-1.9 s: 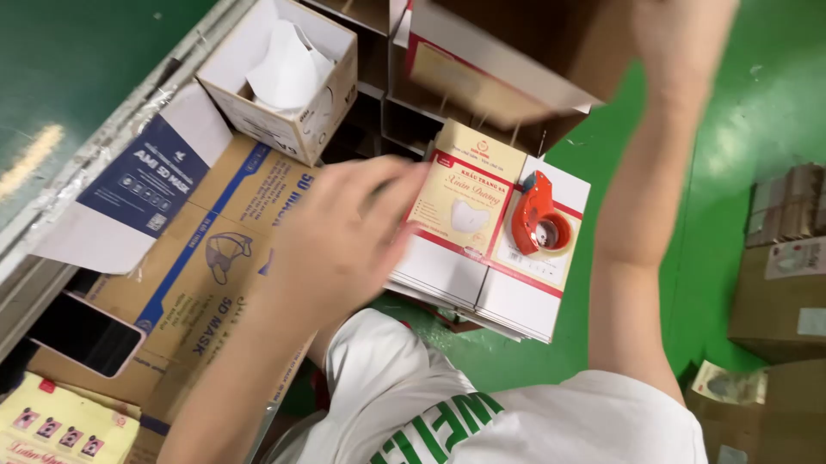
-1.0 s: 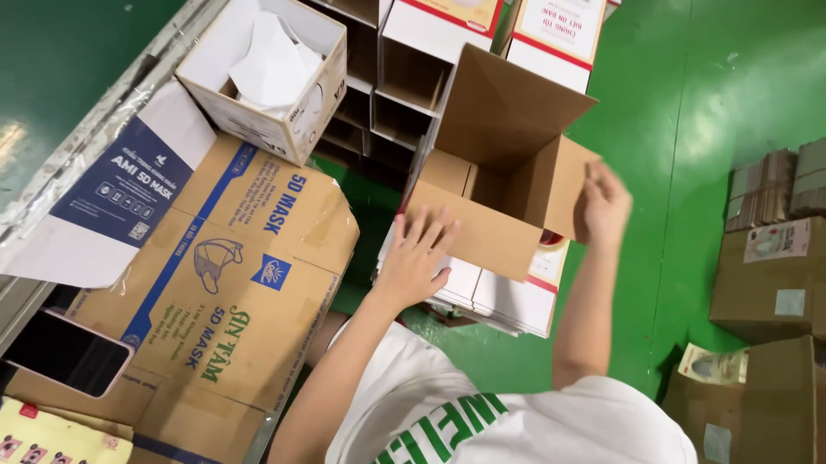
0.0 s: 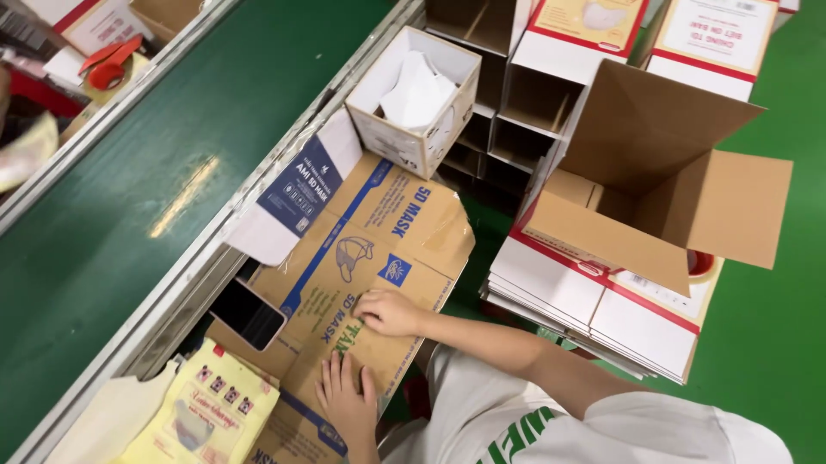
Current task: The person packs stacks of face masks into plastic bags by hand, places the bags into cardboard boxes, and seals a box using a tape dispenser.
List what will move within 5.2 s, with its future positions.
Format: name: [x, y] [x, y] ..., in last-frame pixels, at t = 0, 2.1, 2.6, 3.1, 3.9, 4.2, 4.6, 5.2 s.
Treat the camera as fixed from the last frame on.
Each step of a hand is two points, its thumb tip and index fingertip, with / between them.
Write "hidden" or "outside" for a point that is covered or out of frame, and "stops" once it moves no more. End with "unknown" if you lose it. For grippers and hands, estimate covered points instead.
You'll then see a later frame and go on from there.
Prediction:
stack of white face masks: hidden [341, 258] [363, 308] [369, 350] [316, 290] [347, 282] [359, 269] [364, 266]
yellow plastic mask bag: [206, 415] [206, 415] [206, 415] [206, 415] [206, 415] [206, 415] [196, 374] [252, 311]
right hand: [366, 317]/[358, 317] [351, 336]/[335, 296] [374, 360]/[356, 333] [384, 394]/[352, 352] [347, 291]/[344, 255] [367, 284]/[362, 268] [377, 273]/[374, 261] [371, 268]/[369, 245]

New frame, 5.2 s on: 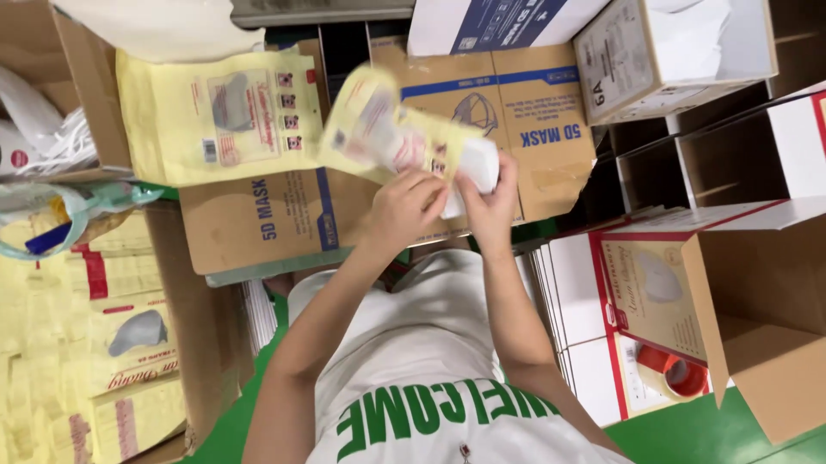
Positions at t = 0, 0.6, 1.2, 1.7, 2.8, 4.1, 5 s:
stack of white face masks: [467, 165] [459, 196] [401, 216] [450, 190] [612, 76] stops
yellow plastic mask bag: [394, 133] [391, 204] [406, 200] [450, 174] [621, 64] stops
stack of white face masks: hidden hidden hidden hidden outside [429, 141] [448, 153]
left hand: [434, 185]/[430, 176] [435, 202]/[423, 188] [416, 159]/[419, 160] [424, 146]/[424, 130] outside [429, 170]/[413, 133] [319, 125]/[302, 110]
right hand: [470, 173]/[491, 152] [471, 215]/[473, 171] [471, 199]/[473, 183] [488, 184]/[518, 128] [484, 149]/[487, 128] [444, 177]/[476, 134] [462, 172]/[467, 158]

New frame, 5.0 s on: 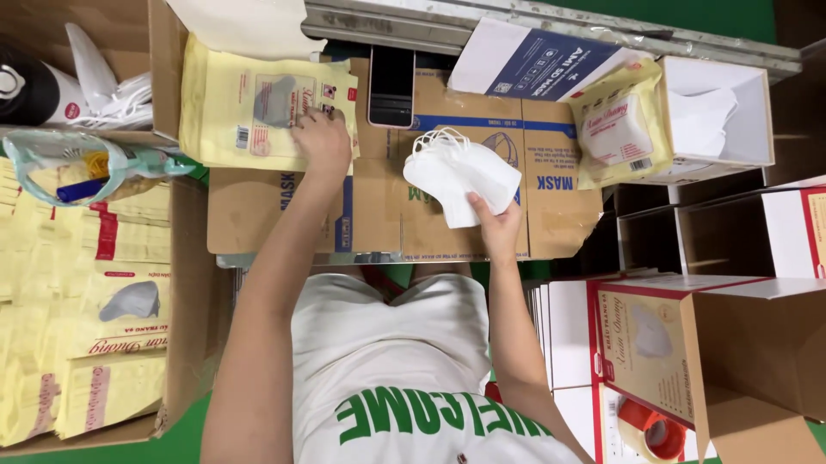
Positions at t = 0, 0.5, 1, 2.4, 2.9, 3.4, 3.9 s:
stack of white face masks: [462, 175] [490, 175] [478, 191] [416, 234] [441, 219] [597, 122] [595, 131]
yellow plastic mask bag: [275, 113] [320, 112] [422, 152] [424, 222] [445, 209] [608, 119] [599, 129]
left hand: [342, 133]/[328, 117] [368, 140]/[353, 126] [451, 205]/[448, 197] [450, 188]/[449, 179] [444, 185]/[446, 176] [419, 195]/[409, 158] [417, 196]/[406, 161]
right hand: [473, 195]/[478, 183] [493, 195]/[500, 176] [481, 198]/[501, 181] [472, 215]/[472, 213] [475, 215]/[493, 182] [611, 134]/[621, 94] [452, 200]/[454, 192]

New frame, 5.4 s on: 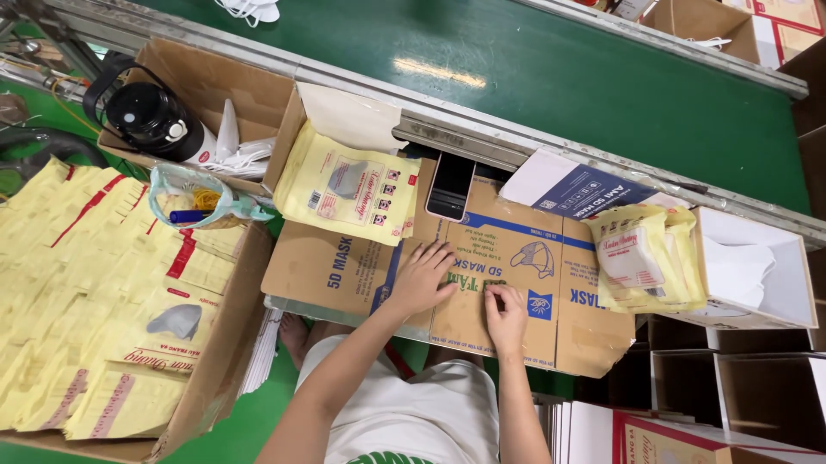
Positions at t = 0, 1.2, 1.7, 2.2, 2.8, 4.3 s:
stack of white face masks: [249, 10] [249, 10] [249, 10] [249, 10] [249, 10] [528, 283]
left hand: [454, 285]/[451, 258] [456, 284]/[454, 256] [456, 285]/[453, 256] [456, 284]/[453, 256] [432, 193]/[432, 168] [491, 313]/[493, 242]
right hand: [488, 293]/[490, 290] [490, 294]/[491, 291] [489, 295]/[491, 292] [489, 294]/[491, 292] [490, 291]/[492, 288] [520, 318]/[537, 297]

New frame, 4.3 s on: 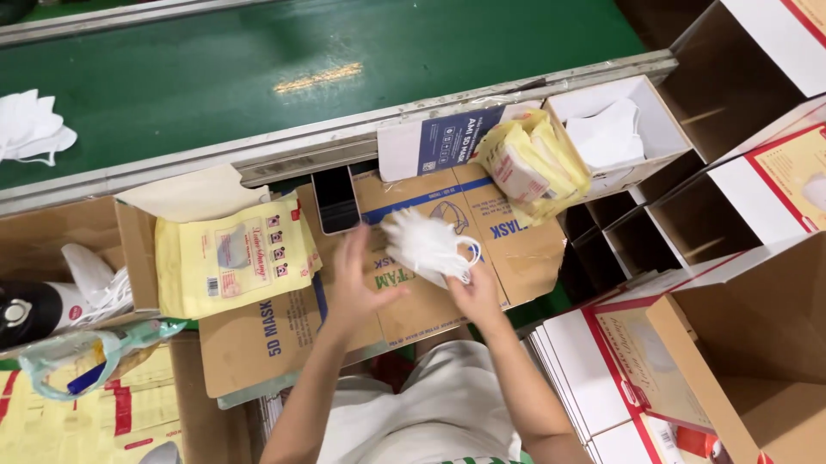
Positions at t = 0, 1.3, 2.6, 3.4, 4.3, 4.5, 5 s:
stack of white face masks: [429, 245] [410, 262] [412, 242] [437, 276] [371, 304] [374, 301] [387, 312]
yellow plastic mask bag: [245, 255] [245, 255] [242, 255] [397, 267] [382, 288] [383, 289] [392, 299]
left hand: [406, 292]/[370, 232] [406, 287]/[381, 249] [288, 252]/[276, 244] [382, 268]/[368, 227] [375, 252]/[379, 256] [386, 263]/[388, 259] [408, 271]/[409, 264]
right hand: [442, 277]/[446, 251] [412, 292]/[440, 241] [431, 254]/[433, 240] [434, 279]/[437, 259] [438, 282]/[434, 260] [428, 277]/[428, 270] [428, 280]/[427, 269]

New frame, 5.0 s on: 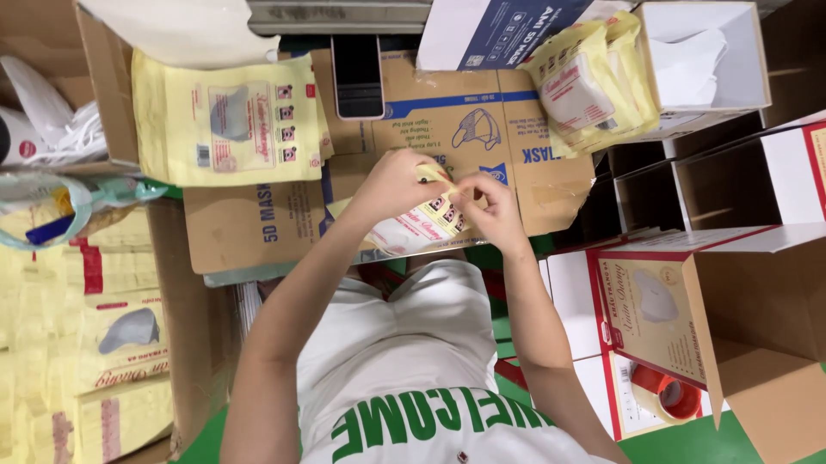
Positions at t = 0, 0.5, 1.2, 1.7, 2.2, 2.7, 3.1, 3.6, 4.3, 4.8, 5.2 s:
stack of white face masks: [407, 227] [557, 99] [561, 106] stops
yellow plastic mask bag: [413, 213] [567, 89] [563, 96] stops
left hand: [440, 187]/[441, 178] [431, 208]/[421, 162] [422, 208]/[420, 179] [422, 211]/[418, 181] [422, 211]/[417, 181] [422, 210]/[417, 180] [421, 211]/[417, 181] [422, 210]/[417, 181] [420, 208]/[415, 180] [331, 109]/[322, 83] outside
right hand: [457, 200]/[460, 188] [576, 95]/[590, 56] [435, 198]/[435, 198] [432, 199]/[435, 202] [432, 199]/[435, 201] [433, 199]/[435, 201] [433, 199]/[434, 202] [432, 199]/[434, 201] [430, 197]/[433, 199] [430, 192]/[431, 194] [431, 185]/[431, 189]

